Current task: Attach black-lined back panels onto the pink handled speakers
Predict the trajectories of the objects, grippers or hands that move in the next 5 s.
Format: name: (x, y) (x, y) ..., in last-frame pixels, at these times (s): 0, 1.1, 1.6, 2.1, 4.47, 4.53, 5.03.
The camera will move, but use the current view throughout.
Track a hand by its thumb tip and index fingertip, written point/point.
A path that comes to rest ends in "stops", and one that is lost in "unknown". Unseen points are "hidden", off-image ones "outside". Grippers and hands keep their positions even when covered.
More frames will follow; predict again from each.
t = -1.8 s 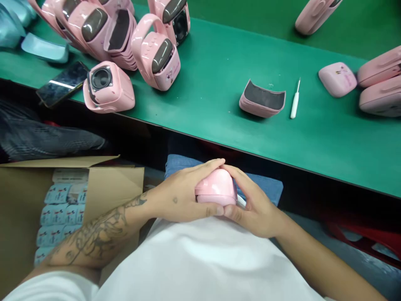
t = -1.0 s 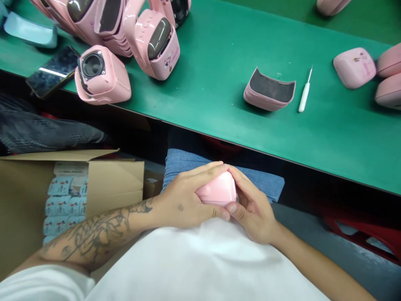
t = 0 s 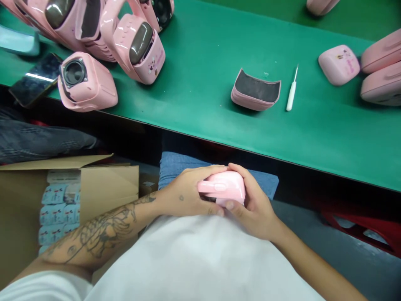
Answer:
pink handled speaker with printed cover: (222, 188) (231, 187) (233, 194) (228, 180) (221, 258) (221, 249) (228, 228)
left hand: (227, 214)/(233, 172) (235, 208)/(237, 170) (237, 211)/(239, 175) (231, 197)/(228, 162) (217, 154)/(248, 218) (209, 145)/(240, 202) (223, 184)/(239, 185)
right hand: (224, 203)/(229, 167) (236, 199)/(239, 168) (237, 207)/(240, 174) (234, 194)/(237, 164) (303, 238)/(228, 177) (310, 239)/(235, 185) (263, 263)/(243, 185)

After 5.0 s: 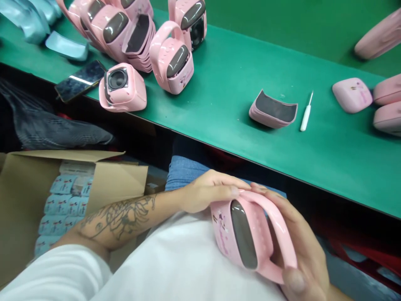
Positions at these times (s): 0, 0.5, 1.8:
pink handled speaker with printed cover: (247, 234) (250, 217) (225, 199)
left hand: (244, 191)/(256, 195) (241, 239)/(247, 179) (222, 167)/(227, 165)
right hand: (288, 269)/(264, 195) (281, 218)/(279, 194) (237, 208)/(248, 197)

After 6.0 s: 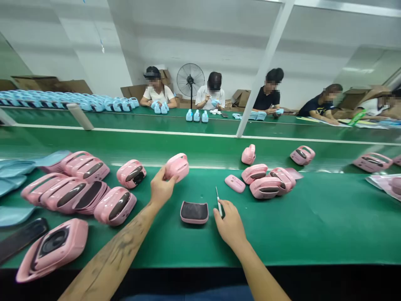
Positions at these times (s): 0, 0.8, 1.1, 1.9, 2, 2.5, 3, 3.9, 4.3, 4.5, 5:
pink handled speaker with printed cover: (117, 207) (117, 207) (117, 207) (146, 231) (158, 246) (174, 251) (174, 261) outside outside stops
small white screwdriver: (219, 204) (206, 204) stops
right hand: (217, 209)/(216, 202) (222, 206)/(220, 202) (222, 209)/(223, 206) (160, 265)/(172, 226) (153, 282)/(176, 224) (171, 296)/(191, 228) (184, 290)/(174, 253) outside/(176, 300) outside outside/(167, 297) outside

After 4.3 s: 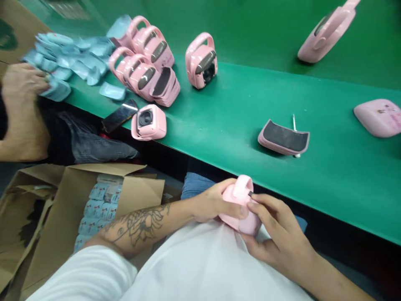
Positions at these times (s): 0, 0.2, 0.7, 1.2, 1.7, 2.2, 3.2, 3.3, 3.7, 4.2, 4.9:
pink handled speaker with printed cover: (241, 208) (238, 206) (238, 205) (235, 200) (237, 204) (239, 208) (237, 200) (236, 203) (235, 196) (234, 202) (222, 178)
left hand: (250, 218)/(251, 192) (248, 203)/(254, 185) (244, 203)/(255, 191) (241, 201)/(254, 187) (245, 218)/(251, 188) (248, 228)/(250, 190) (252, 209)/(250, 186) (252, 208)/(247, 185) (249, 200)/(249, 179) (240, 200)/(247, 188) (213, 169)/(225, 157)
right hand: (248, 224)/(246, 206) (232, 229)/(242, 196) (239, 228)/(245, 207) (231, 227)/(247, 195) (236, 232)/(249, 207) (240, 234)/(247, 214) (239, 227)/(246, 204) (240, 228)/(246, 205) (242, 229)/(246, 195) (243, 231)/(246, 202) (251, 186)/(223, 190)

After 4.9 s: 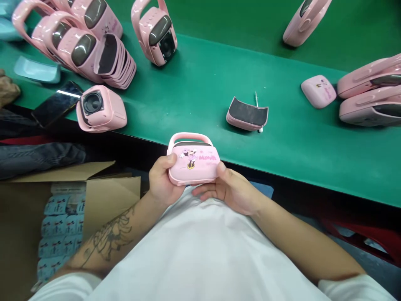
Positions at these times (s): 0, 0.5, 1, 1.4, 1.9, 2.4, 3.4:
pink handled speaker with printed cover: (193, 161) (207, 172) (208, 187) (203, 188) (202, 186) (204, 184) (215, 181)
left hand: (178, 151)/(194, 139) (190, 182)/(190, 146) (211, 206)/(215, 168) (217, 213)/(217, 175) (207, 209)/(212, 163) (211, 208)/(215, 166) (214, 202)/(219, 161)
right hand: (218, 162)/(195, 173) (216, 202)/(213, 161) (221, 210)/(213, 169) (213, 214)/(206, 171) (207, 201)/(200, 167) (209, 196)/(201, 170) (234, 183)/(220, 164)

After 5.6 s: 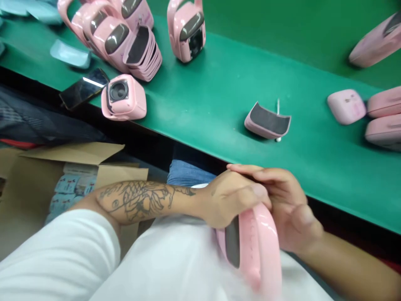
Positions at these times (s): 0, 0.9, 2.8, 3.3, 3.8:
pink handled speaker with printed cover: hidden (250, 189) hidden outside outside
pink speaker with exposed driver: (124, 98) (124, 98) (124, 98) (123, 103) (195, 101)
right hand: (302, 212)/(259, 185) (230, 220)/(265, 172) unknown

